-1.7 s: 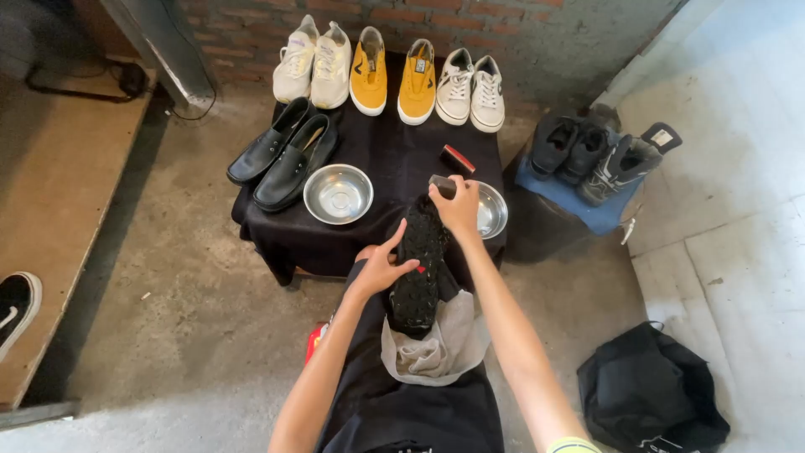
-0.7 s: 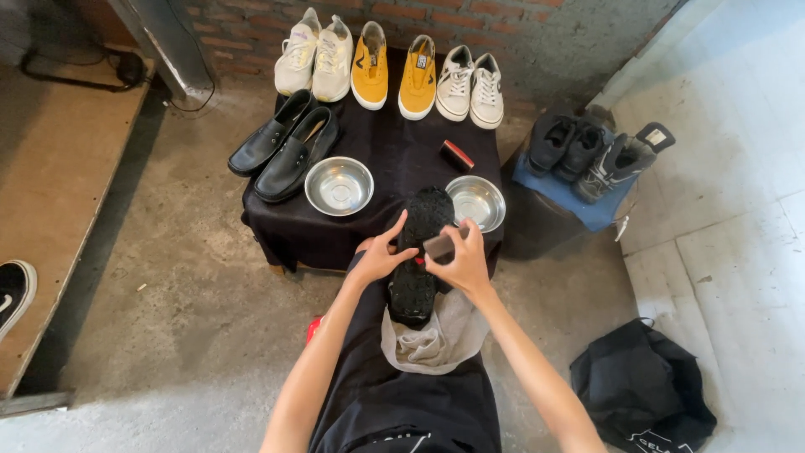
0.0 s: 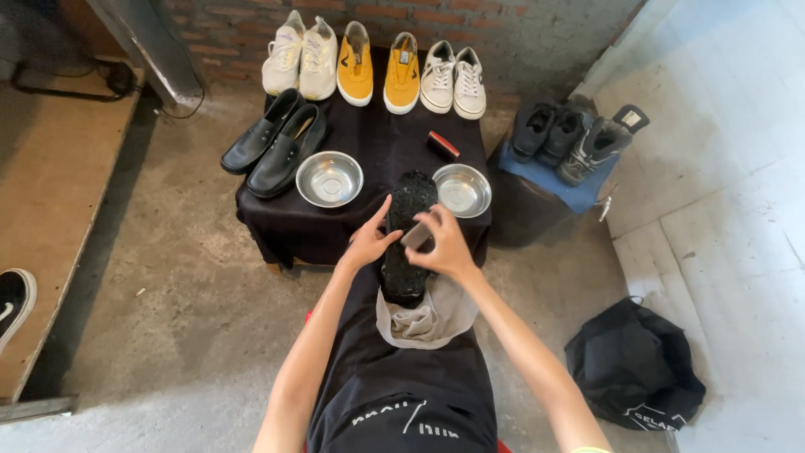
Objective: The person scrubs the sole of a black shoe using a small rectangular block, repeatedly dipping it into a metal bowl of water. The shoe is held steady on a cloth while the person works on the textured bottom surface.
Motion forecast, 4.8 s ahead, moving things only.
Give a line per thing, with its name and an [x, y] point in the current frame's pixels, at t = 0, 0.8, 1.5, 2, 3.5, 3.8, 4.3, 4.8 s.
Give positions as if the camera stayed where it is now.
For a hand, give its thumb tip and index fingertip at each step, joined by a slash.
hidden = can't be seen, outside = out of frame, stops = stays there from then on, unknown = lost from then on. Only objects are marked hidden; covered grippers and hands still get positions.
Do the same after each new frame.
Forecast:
small brown rectangular scrubbing block: [418, 235] [427, 183] [423, 192] [423, 192] [420, 190] [420, 207] [436, 188] [426, 191]
left hand: [399, 233]/[389, 198] [403, 238]/[394, 201] [405, 238]/[393, 202] [413, 246]/[393, 197] [413, 245]/[396, 195] [405, 243]/[389, 196] [402, 208]/[402, 183] [399, 211]/[397, 182]
right hand: [404, 253]/[415, 216] [414, 195]/[434, 171] [409, 206]/[428, 180] [408, 204]/[430, 177] [406, 202]/[425, 175] [405, 220]/[425, 187] [421, 198]/[443, 173] [412, 200]/[433, 174]

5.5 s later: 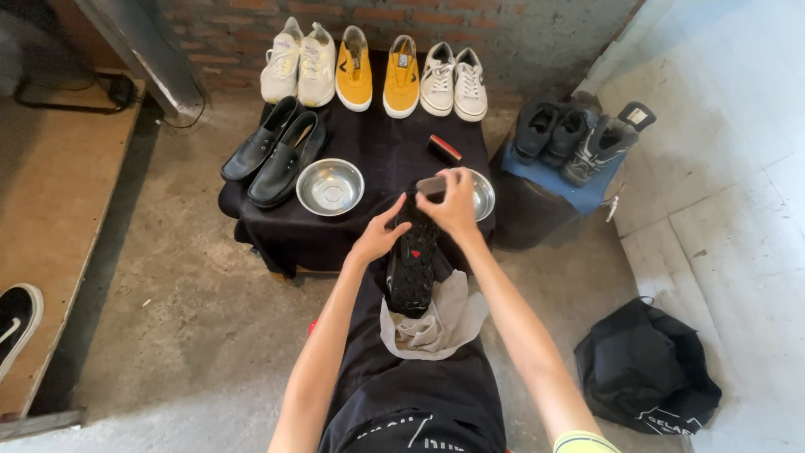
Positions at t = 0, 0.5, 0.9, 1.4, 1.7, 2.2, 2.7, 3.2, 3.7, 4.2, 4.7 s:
small brown rectangular scrubbing block: [431, 186] [430, 182] [443, 178] [431, 181] [422, 176] [442, 172] [427, 240] [424, 248] [419, 235] [426, 223] [428, 220]
right hand: [418, 197]/[440, 175] [415, 195]/[435, 172] [427, 186]/[452, 172] [417, 192]/[438, 171] [410, 183]/[430, 168] [425, 177]/[450, 170] [415, 256]/[429, 224] [411, 262]/[424, 232] [407, 250]/[420, 220] [412, 239]/[428, 209] [414, 236]/[429, 208]

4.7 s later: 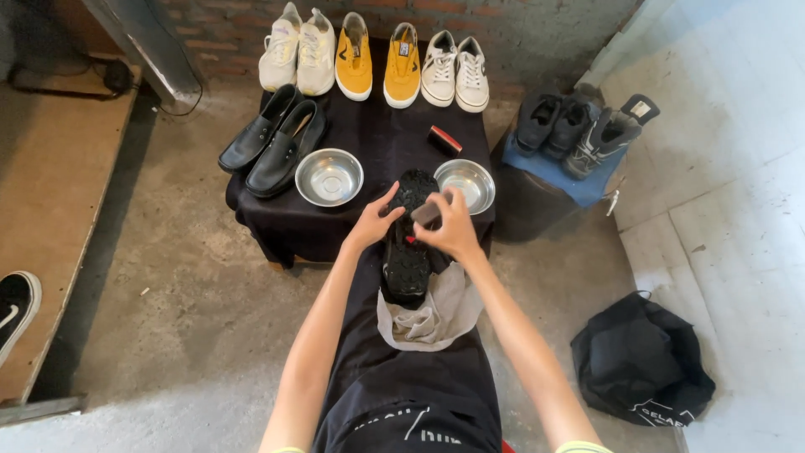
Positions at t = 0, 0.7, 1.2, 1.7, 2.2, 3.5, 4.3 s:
small brown rectangular scrubbing block: [426, 213] [409, 236] [410, 227] [438, 191] [435, 194] [433, 197] [430, 183]
right hand: [412, 229]/[428, 200] [398, 250]/[408, 220] [398, 243]/[413, 214] [424, 202]/[441, 181] [421, 208]/[439, 181] [418, 212]/[437, 185] [414, 189]/[437, 176]

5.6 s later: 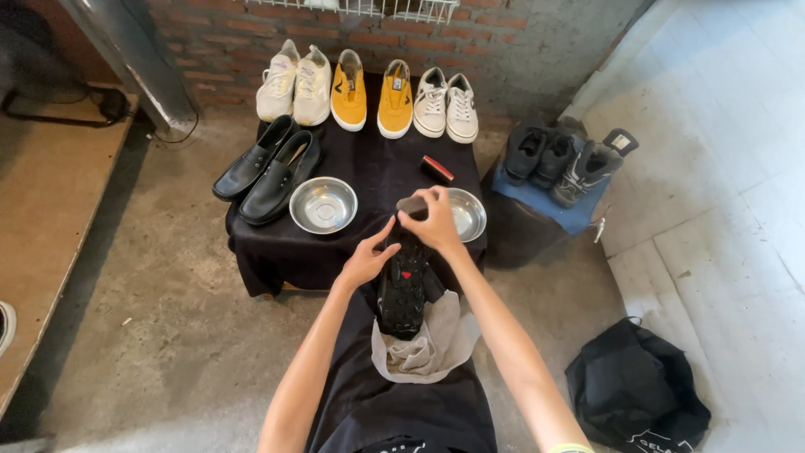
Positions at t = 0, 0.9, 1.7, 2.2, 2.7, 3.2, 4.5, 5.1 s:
small brown rectangular scrubbing block: [413, 205] [431, 185] [420, 221] [412, 254] [428, 243] [432, 238] [436, 223] [418, 228]
right hand: [397, 216]/[414, 197] [417, 186]/[433, 185] [404, 231]/[425, 205] [395, 267]/[416, 233] [409, 248]/[441, 230] [414, 242]/[448, 227] [419, 229]/[451, 211] [402, 242]/[428, 213]

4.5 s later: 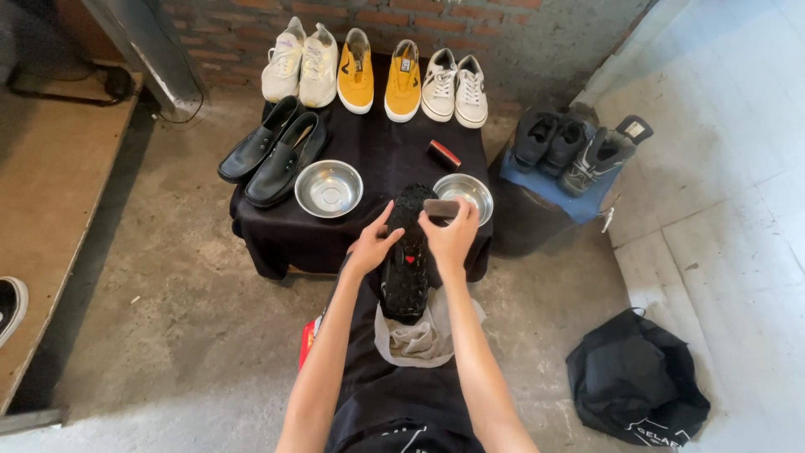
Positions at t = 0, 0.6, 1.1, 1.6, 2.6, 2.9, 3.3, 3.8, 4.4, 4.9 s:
small brown rectangular scrubbing block: [440, 209] [422, 214] [442, 199] [441, 190] [421, 195] [431, 190] [425, 189] [427, 179] [436, 178] [429, 222]
right hand: [423, 215]/[456, 197] [406, 228]/[433, 199] [429, 202]/[455, 185] [428, 195]/[452, 177] [408, 206]/[429, 182] [419, 201]/[439, 178] [413, 200]/[431, 176] [414, 187]/[432, 171] [423, 185]/[443, 171] [416, 233]/[434, 209]

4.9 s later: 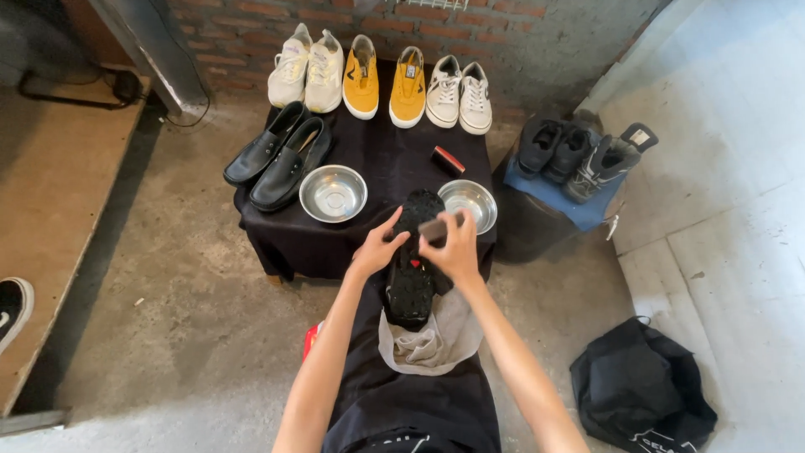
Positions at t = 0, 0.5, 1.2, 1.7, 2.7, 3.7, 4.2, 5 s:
small brown rectangular scrubbing block: [434, 229] [435, 219] [439, 213] [439, 201] [440, 199] [436, 196] [436, 190] [426, 196]
right hand: [421, 239]/[439, 216] [422, 228]/[440, 209] [424, 220]/[444, 202] [423, 211]/[441, 193] [425, 214]/[439, 190] [422, 204]/[439, 188] [419, 197]/[439, 183] [412, 209]/[426, 185]

